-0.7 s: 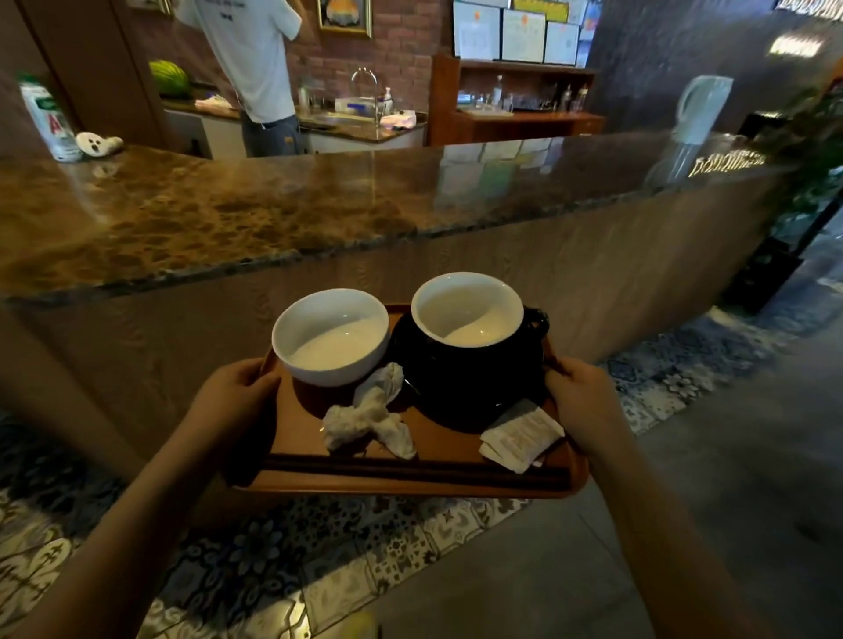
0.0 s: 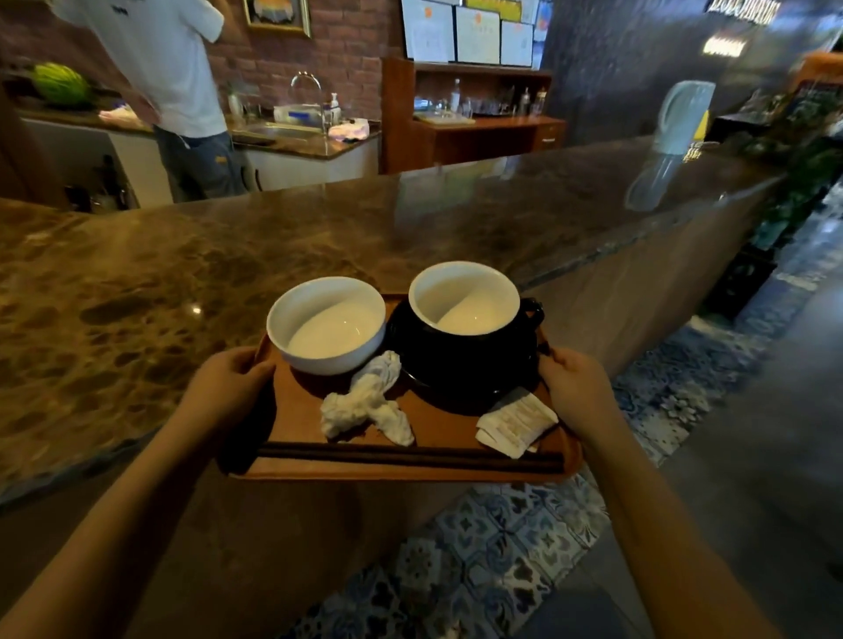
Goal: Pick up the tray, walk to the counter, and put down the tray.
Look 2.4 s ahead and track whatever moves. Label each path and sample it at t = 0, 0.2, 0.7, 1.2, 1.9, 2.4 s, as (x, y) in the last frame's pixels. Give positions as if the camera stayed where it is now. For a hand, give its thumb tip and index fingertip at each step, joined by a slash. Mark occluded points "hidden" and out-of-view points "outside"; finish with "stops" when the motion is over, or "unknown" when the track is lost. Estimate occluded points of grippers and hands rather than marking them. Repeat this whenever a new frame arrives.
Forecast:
brown serving tray with dishes: (403, 391) (398, 346) (399, 273) (386, 241) (382, 238) (379, 239)
left hand: (274, 353)/(279, 352) (287, 314)/(289, 321) (310, 254)/(308, 263) (311, 228)/(303, 238) (313, 223)/(308, 232) (313, 224)/(308, 231)
right hand: (535, 354)/(531, 374) (511, 316)/(518, 337) (476, 248)/(482, 260) (448, 217)/(450, 229) (438, 209)/(444, 218) (441, 212)/(445, 218)

